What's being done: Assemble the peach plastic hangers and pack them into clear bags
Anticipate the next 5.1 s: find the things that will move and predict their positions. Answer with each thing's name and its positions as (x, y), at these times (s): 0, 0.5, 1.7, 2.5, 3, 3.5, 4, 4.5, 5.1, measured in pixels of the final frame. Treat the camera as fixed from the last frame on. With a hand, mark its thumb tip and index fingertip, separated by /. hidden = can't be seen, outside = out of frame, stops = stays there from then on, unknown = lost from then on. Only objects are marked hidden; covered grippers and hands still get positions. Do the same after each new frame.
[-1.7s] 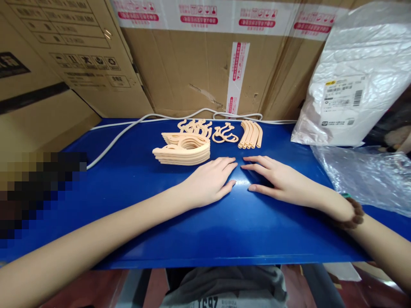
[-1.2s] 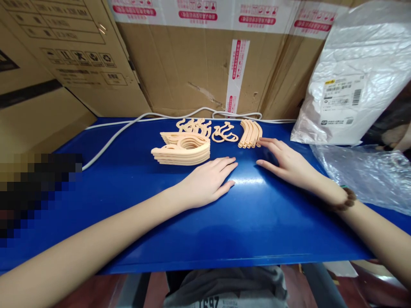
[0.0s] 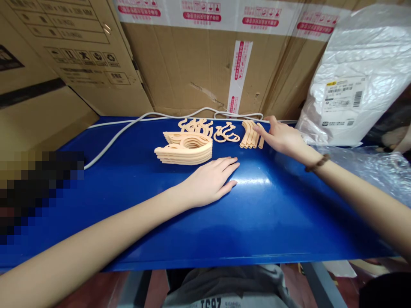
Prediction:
peach curved hanger arm: (256, 134) (256, 134) (256, 134) (256, 134) (256, 134) (256, 134) (258, 135) (262, 135) (269, 141)
peach curved hanger arm: (262, 136) (261, 138) (261, 138) (261, 139) (262, 134) (262, 134) (263, 134) (267, 136) (273, 140)
right hand: (253, 127)/(266, 123) (240, 129)/(259, 130) (246, 125)/(256, 118) (245, 124)/(257, 117) (257, 124)/(266, 121) (255, 125)/(265, 122) (258, 127)/(262, 124) (261, 129)/(268, 124) (266, 135)/(272, 128)

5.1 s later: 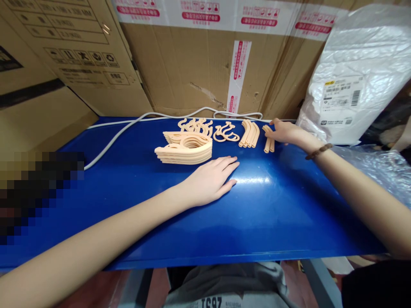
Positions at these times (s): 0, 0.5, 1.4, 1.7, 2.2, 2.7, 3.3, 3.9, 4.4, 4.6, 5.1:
peach curved hanger arm: (268, 139) (258, 178) (247, 177) (247, 178) (257, 181) (244, 176) (209, 170) (214, 173) (214, 172) (214, 171) (217, 174)
peach curved hanger arm: (272, 139) (260, 175) (248, 179) stops
large peach hanger hook: (231, 136) (231, 136) (232, 123) (251, 145) (254, 148) (255, 148) (253, 151) stops
left hand: (237, 182)/(239, 164) (240, 182)/(239, 166) (234, 176)/(229, 174) (237, 179)/(229, 176) (241, 176)/(234, 175) (233, 151)/(233, 149) (230, 168)/(223, 170) (231, 173)/(224, 176) (230, 171)/(224, 174) (229, 172)/(224, 174) (232, 175)/(226, 176)
right hand: (265, 134)/(271, 127) (252, 176)/(244, 160) (237, 129)/(236, 130) (256, 137)/(252, 137) (256, 147)/(253, 143) (252, 151)/(250, 144) (248, 158)/(244, 144) (246, 160)/(241, 145) (248, 156)/(247, 137) (248, 157)/(245, 137) (248, 160)/(244, 141)

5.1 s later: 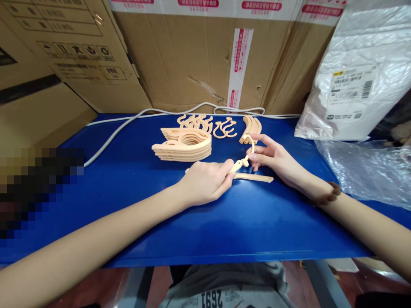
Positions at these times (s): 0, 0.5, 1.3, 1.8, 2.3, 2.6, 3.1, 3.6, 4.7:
peach curved hanger arm: (215, 172) (217, 173) (216, 174) (215, 174) (214, 174) (215, 174) (214, 175) (212, 178) (211, 183)
peach curved hanger arm: (249, 176) (249, 176) (249, 176) (249, 176) (249, 176) (249, 176) (249, 176) (252, 173) (260, 174)
large peach hanger hook: (252, 147) (251, 150) (253, 150) (254, 150) (256, 150) (256, 150) (256, 150) (250, 151) (236, 153)
left hand: (232, 173)/(226, 173) (238, 176)/(228, 175) (237, 176)/(228, 176) (238, 177)/(226, 178) (237, 177)/(226, 178) (238, 177)/(225, 180) (237, 178)/(225, 179) (232, 176)/(237, 169) (236, 168)/(235, 173)
right hand: (248, 156)/(245, 137) (250, 160)/(243, 141) (250, 161)/(245, 142) (251, 161)/(247, 141) (251, 161)/(248, 141) (251, 160)/(247, 140) (251, 162)/(245, 139) (246, 164)/(245, 134) (248, 168)/(251, 173)

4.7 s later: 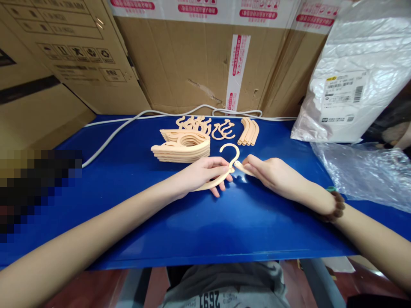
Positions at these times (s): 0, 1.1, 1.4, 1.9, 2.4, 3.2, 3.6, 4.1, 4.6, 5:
large peach hanger hook: (234, 154) (234, 154) (236, 155) (236, 157) (235, 156) (234, 154) (235, 155) (236, 157) (238, 157) (243, 159)
left hand: (234, 169)/(233, 173) (234, 167)/(239, 166) (234, 169)/(239, 167) (235, 172)/(239, 171) (234, 173)/(239, 172) (234, 174)/(238, 172) (232, 171)/(239, 176) (233, 173)/(238, 181) (234, 178)/(233, 173) (233, 181)/(234, 171)
right hand: (245, 169)/(249, 173) (240, 180)/(245, 180) (241, 178)/(247, 179) (239, 181)/(243, 183) (241, 185)/(241, 185) (240, 184)/(235, 183) (240, 183)/(236, 183) (240, 184)/(237, 184) (241, 183)/(239, 181) (240, 182)/(241, 177)

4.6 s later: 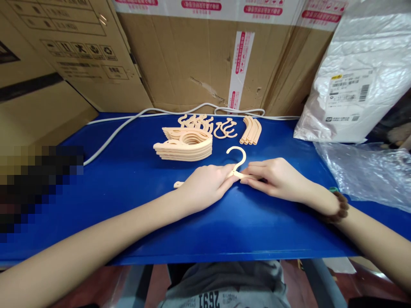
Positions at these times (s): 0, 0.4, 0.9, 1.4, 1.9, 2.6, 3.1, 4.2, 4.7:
peach curved hanger arm: (205, 183) (205, 178) (205, 180) (205, 185) (203, 187) (204, 183) (205, 182) (212, 185) (217, 187)
peach curved hanger arm: (259, 179) (259, 171) (259, 180) (257, 182) (256, 185) (256, 168) (252, 159) (246, 166) (249, 164)
large peach hanger hook: (241, 156) (246, 158) (242, 152) (238, 149) (236, 151) (241, 160) (242, 159) (238, 165) (241, 163)
left hand: (236, 177)/(235, 172) (235, 180)/(236, 170) (230, 175)/(234, 162) (230, 180)/(234, 156) (227, 181)/(235, 155) (237, 180)/(242, 164) (236, 179)/(242, 165) (241, 192)/(239, 181) (241, 193)/(242, 180)
right hand: (244, 182)/(241, 180) (243, 181)/(243, 177) (239, 180)/(244, 181) (237, 178)/(246, 182) (237, 183)/(244, 184) (242, 178)/(248, 169) (242, 178)/(249, 157) (253, 172)/(244, 173) (246, 169)/(247, 171)

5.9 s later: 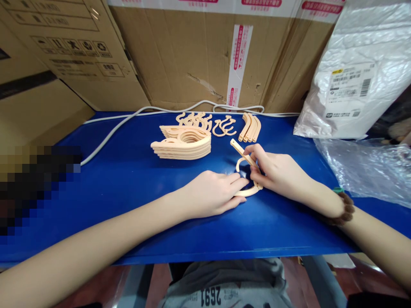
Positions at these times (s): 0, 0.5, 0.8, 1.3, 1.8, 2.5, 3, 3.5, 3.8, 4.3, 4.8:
peach curved hanger arm: (227, 191) (235, 192) (238, 187) (240, 187) (241, 187) (243, 185) (246, 183) (248, 183) (248, 182) (248, 181) (250, 179)
peach curved hanger arm: (250, 160) (249, 160) (248, 161) (247, 164) (247, 164) (247, 162) (246, 162) (250, 160) (253, 153) stops
large peach hanger hook: (244, 161) (246, 164) (246, 166) (246, 169) (246, 169) (246, 168) (246, 169) (246, 164) (250, 160) stops
small peach clip hook: (180, 117) (180, 117) (180, 117) (180, 117) (180, 117) (180, 117) (180, 117) (181, 116) (180, 113) (225, 98) (239, 183)
left hand: (244, 198)/(241, 187) (243, 195)/(243, 186) (243, 193)/(240, 182) (240, 188)/(239, 186) (240, 188)/(242, 185) (239, 187)/(247, 180) (188, 93)/(179, 95) (185, 119)/(175, 119) (186, 104)/(178, 106) (217, 114)/(219, 115) (228, 186)/(242, 189)
right hand: (254, 168)/(245, 157) (255, 168)/(246, 158) (255, 166)/(246, 161) (253, 168)/(243, 163) (253, 168)/(244, 162) (252, 163)/(246, 160) (247, 170)/(241, 166) (238, 186)/(241, 188) (241, 189)/(238, 184) (239, 186)/(237, 181) (240, 183)/(237, 179)

